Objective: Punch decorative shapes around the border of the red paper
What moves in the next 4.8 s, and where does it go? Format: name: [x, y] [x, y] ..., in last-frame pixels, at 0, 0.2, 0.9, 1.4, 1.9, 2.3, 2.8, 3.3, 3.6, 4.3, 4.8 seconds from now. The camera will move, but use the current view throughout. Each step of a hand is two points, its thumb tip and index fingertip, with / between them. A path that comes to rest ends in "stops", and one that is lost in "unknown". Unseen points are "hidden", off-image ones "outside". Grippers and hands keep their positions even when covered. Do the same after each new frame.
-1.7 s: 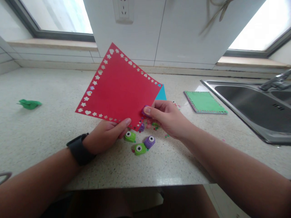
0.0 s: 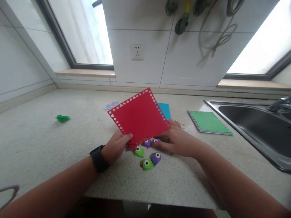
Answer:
red paper sheet: [139, 117] [143, 119] [174, 106] [170, 109] [168, 110] [163, 111] [157, 105] [156, 106] [153, 104] [150, 100] [151, 99]
red craft punch: [174, 137] [174, 137] [174, 137] [174, 137] [174, 137] [174, 137] [174, 137] [181, 123] [191, 112] [184, 118] [184, 120]
left hand: [134, 135]/[134, 141] [134, 136]/[138, 138] [143, 105]/[150, 114] [155, 117]/[156, 130] [160, 120]/[158, 130] [160, 124]/[159, 125] [156, 118]/[154, 119] [156, 118]/[155, 121] [155, 118]/[153, 122] [155, 116]/[153, 123] [157, 117]/[154, 124]
right hand: [155, 143]/[155, 141] [167, 127]/[160, 129] [191, 107]/[181, 108] [188, 109]/[177, 110] [185, 108]/[175, 110] [188, 107]/[177, 109] [179, 139]/[181, 136] [184, 124]/[184, 123] [201, 112]/[198, 110] [190, 123]/[190, 115] [192, 126]/[193, 117]

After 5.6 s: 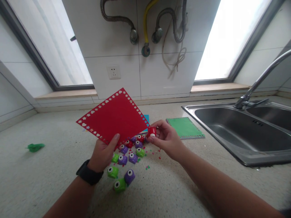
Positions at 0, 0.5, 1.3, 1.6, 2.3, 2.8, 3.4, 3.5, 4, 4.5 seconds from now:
red paper sheet: [115, 117] [113, 120] [108, 125] [108, 126] [107, 124] [109, 123] [112, 124] [113, 122] [121, 121] [128, 122]
red craft punch: [152, 133] [155, 129] [159, 130] [159, 130] [158, 133] [155, 136] [155, 136] [155, 134] [155, 128] [146, 135]
left hand: [119, 134]/[121, 137] [121, 135]/[122, 144] [120, 137]/[122, 148] [120, 137]/[120, 150] [119, 136]/[121, 147] [121, 135]/[122, 149] [122, 136]/[123, 147] [122, 137]/[124, 146] [125, 137]/[125, 144] [129, 135]/[130, 145]
right hand: [148, 141]/[153, 131] [148, 138]/[154, 128] [150, 137]/[156, 129] [150, 139]/[156, 129] [149, 144]/[155, 132] [146, 146]/[152, 134] [147, 144]/[152, 133] [148, 142]/[152, 132] [151, 129]/[148, 129] [145, 133]/[145, 138]

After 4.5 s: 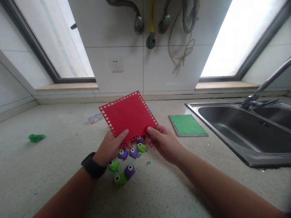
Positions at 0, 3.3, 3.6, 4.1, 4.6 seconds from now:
red paper sheet: [129, 117] [124, 116] [118, 113] [122, 113] [125, 118]
red craft punch: [148, 130] [147, 132] [148, 134] [150, 150] [151, 152]
left hand: [130, 130]/[130, 140] [132, 135]/[134, 135] [126, 129]/[128, 126] [123, 128]/[126, 123] [126, 134]/[128, 137]
right hand: [147, 128]/[147, 134] [145, 131]/[146, 137] [144, 133]/[146, 140] [145, 155]/[149, 153] [147, 134]/[146, 133]

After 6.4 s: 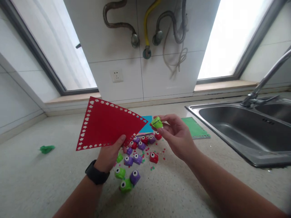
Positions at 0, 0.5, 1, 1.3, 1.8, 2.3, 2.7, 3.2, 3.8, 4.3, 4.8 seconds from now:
red paper sheet: [109, 124] [109, 129] [108, 133] [108, 136] [116, 128] [124, 125] [126, 125] stops
green craft punch: [157, 123] [162, 135] [160, 135] [158, 133] [154, 133] [151, 135] [148, 137] [147, 139] stops
right hand: [158, 131]/[162, 122] [154, 148]/[165, 132] [153, 147]/[160, 132] [152, 143]/[155, 130] [150, 140]/[151, 130] [148, 133]/[147, 136] [147, 134]/[146, 139] [145, 136]/[145, 140] stops

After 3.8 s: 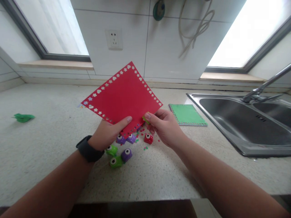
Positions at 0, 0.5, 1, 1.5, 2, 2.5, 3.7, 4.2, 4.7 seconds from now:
red paper sheet: [123, 99] [123, 99] [124, 98] [122, 98] [120, 98] [121, 99] [115, 94] [102, 90] [106, 92]
green craft punch: [146, 119] [146, 118] [146, 118] [147, 117] [160, 108] [150, 124] [148, 130] stops
purple craft punch: [148, 121] [148, 121] [148, 121] [148, 121] [148, 121] [148, 121] [148, 121] [148, 121] [155, 109]
left hand: [131, 116]/[131, 111] [131, 117]/[132, 111] [131, 116]/[132, 111] [131, 116]/[132, 113] [126, 114]/[126, 105] [122, 113]/[123, 101] [118, 109]/[119, 100] [113, 106]/[114, 108] [117, 109]/[115, 112]
right hand: [145, 115]/[145, 121] [145, 115]/[145, 120] [144, 115]/[145, 119] [144, 115]/[145, 119] [160, 101]/[159, 112] [145, 124]/[148, 125] [154, 113]/[152, 113] [148, 121]/[145, 119] [153, 113]/[155, 108]

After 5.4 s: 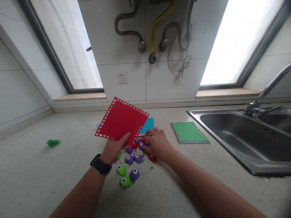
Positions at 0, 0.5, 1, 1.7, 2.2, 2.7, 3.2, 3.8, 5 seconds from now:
red paper sheet: [121, 121] [123, 122] [120, 125] [116, 130] [116, 131] [122, 125] [130, 125] stops
purple craft punch: [142, 145] [144, 144] [160, 123] [161, 135] [159, 133] [155, 131] [153, 134] [151, 134] [149, 135]
left hand: [129, 133]/[129, 131] [130, 135]/[128, 137] [130, 137]/[126, 141] [128, 138]/[124, 142] [129, 138]/[127, 136] [129, 138]/[126, 130] [131, 137]/[128, 125] [134, 137]/[134, 127] [135, 138]/[136, 130]
right hand: [142, 148]/[140, 141] [144, 146]/[144, 141] [161, 130]/[165, 123] [160, 142]/[167, 128] [158, 140]/[164, 127] [154, 137]/[152, 129] [152, 134]/[148, 135] [150, 131]/[150, 135] [147, 132]/[147, 137]

